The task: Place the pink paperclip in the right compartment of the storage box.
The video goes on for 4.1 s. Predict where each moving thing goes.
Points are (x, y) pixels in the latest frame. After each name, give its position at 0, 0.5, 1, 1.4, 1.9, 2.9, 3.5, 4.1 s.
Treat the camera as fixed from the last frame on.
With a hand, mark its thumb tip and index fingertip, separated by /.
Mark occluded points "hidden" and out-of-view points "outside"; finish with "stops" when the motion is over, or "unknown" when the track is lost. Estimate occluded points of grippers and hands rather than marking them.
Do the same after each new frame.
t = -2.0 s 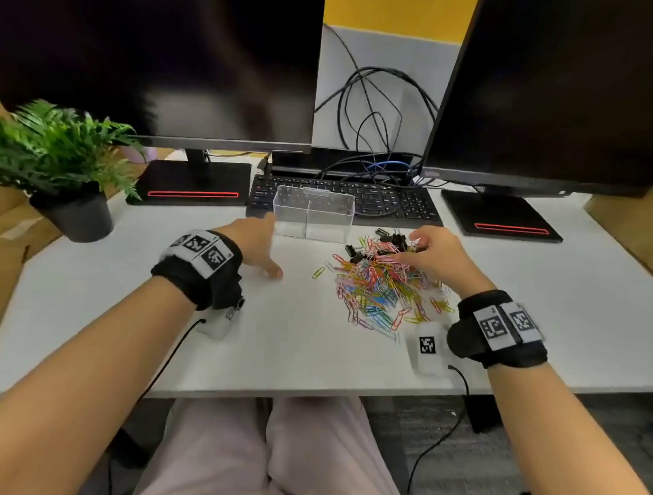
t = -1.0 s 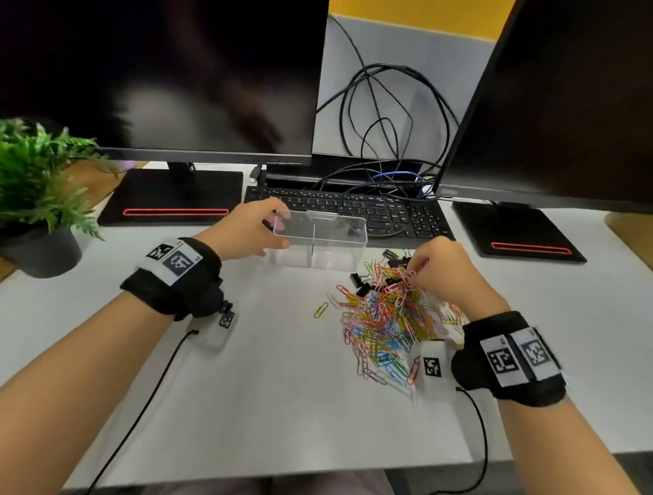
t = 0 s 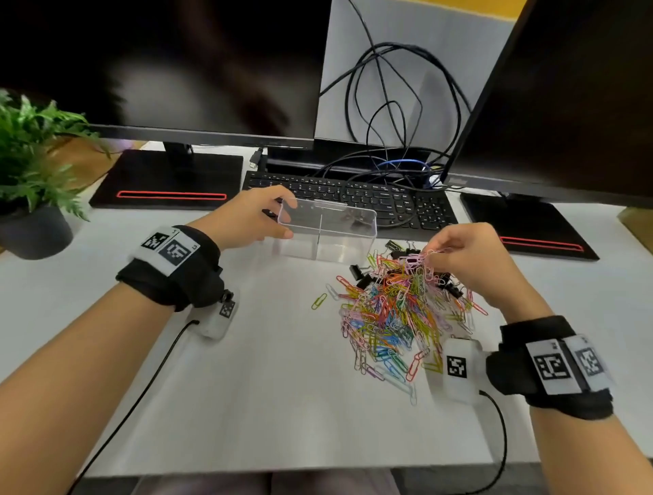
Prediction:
bunch of pink, yellow and orange paperclips: (415, 261) (418, 240) (402, 190) (366, 182) (342, 250) stops
small bunch of pink paperclips: hidden hidden hidden hidden hidden hidden (406, 281) (423, 246)
right hand: (426, 260)/(426, 257) (425, 241)/(424, 230) (420, 188)/(417, 176) (378, 181)/(375, 169) (366, 211)/(357, 204) (394, 314)/(409, 272) (407, 291)/(405, 287) (417, 247)/(416, 247)

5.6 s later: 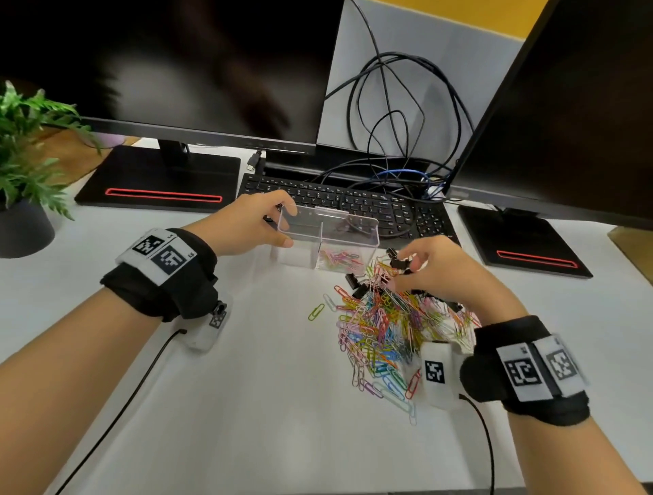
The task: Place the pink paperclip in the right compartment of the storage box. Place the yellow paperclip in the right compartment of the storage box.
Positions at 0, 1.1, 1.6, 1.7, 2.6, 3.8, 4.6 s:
bunch of large pink paperclips: hidden (402, 293) (415, 259) (412, 247) (356, 214) hidden hidden
right hand: (385, 284)/(395, 260) (403, 305)/(406, 302) (415, 270)/(417, 267) (415, 257)/(418, 253) (362, 216)/(362, 215) (410, 339)/(426, 304) (407, 273)/(411, 275)

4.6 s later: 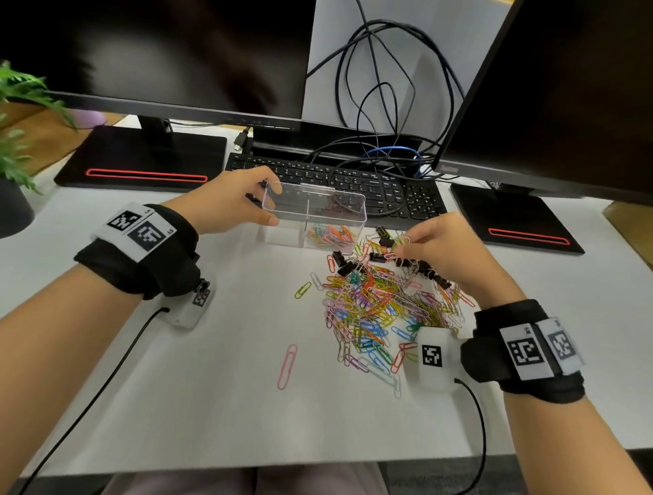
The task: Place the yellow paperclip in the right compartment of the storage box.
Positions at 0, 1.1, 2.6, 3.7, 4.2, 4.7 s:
bunch of yellow and red paperclips: hidden hidden hidden (375, 246) (382, 222) (370, 179)
right hand: (394, 250)/(398, 252) (305, 280)/(292, 284) (368, 330)/(384, 274) (376, 247)/(378, 236) (384, 218)/(388, 220) (382, 173)/(383, 165)

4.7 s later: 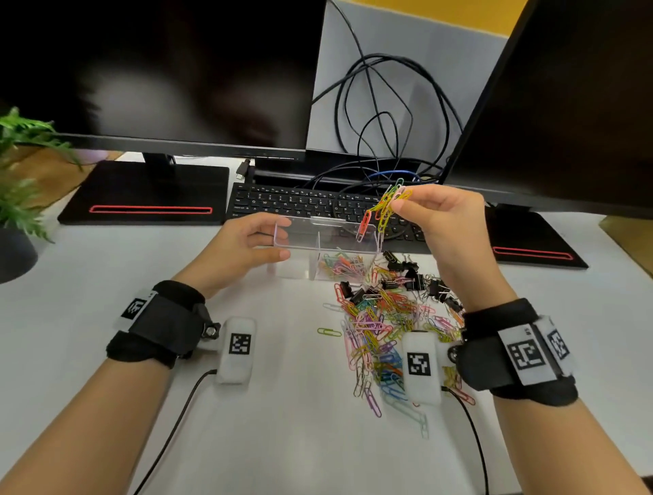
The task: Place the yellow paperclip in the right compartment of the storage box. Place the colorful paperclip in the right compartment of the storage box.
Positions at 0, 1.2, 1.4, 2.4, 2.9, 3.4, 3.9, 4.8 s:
tangled bunch of multicolored paperclips: hidden hidden hidden (437, 323) (438, 296) (407, 217) (364, 184) (347, 257)
right hand: (393, 202)/(394, 195) (495, 325)/(479, 299) (489, 330)/(468, 310) (436, 324)/(437, 315) (437, 285)/(439, 278) (409, 228)/(412, 219) (370, 181)/(371, 172) (367, 226)/(362, 219)

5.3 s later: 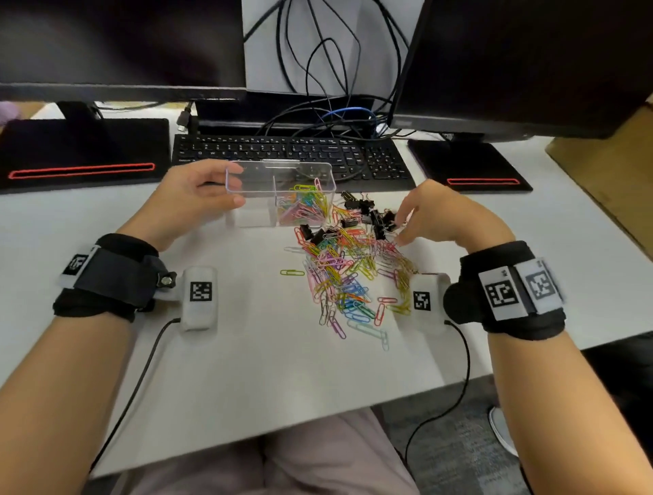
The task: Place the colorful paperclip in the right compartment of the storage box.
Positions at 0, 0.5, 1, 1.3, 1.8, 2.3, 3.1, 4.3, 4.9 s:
small cluster of pink and white paperclips: hidden hidden (367, 228) (352, 178) (300, 151) hidden hidden hidden hidden
right hand: (397, 242)/(400, 225) (378, 270)/(390, 241) (366, 237)/(366, 231) (350, 187)/(351, 182) (299, 151)/(298, 143) (347, 178)/(332, 167) (367, 268)/(365, 248) (356, 263)/(369, 245) (363, 228)/(368, 223)

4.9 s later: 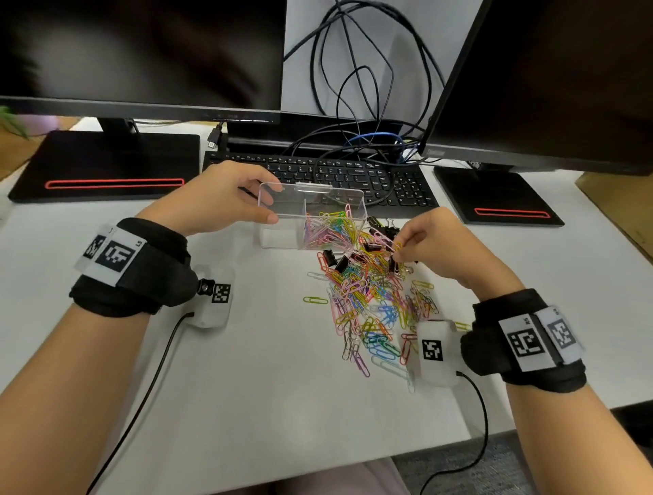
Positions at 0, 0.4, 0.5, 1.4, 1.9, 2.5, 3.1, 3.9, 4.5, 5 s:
pale pink and yellow paperclip bunch: (386, 242) (353, 176) (340, 174) hidden hidden hidden hidden hidden hidden hidden
small bunch of yellow and pink paperclips: hidden hidden hidden hidden hidden hidden (377, 255) (353, 190) (328, 224) (336, 225)
right hand: (391, 258)/(397, 254) (357, 196)/(360, 196) (347, 191)/(349, 192) (366, 205)/(335, 213) (381, 219)/(363, 225) (368, 286)/(376, 264) (381, 265)/(382, 261) (347, 189)/(352, 187) (356, 204)/(322, 211) (386, 217)/(358, 214)

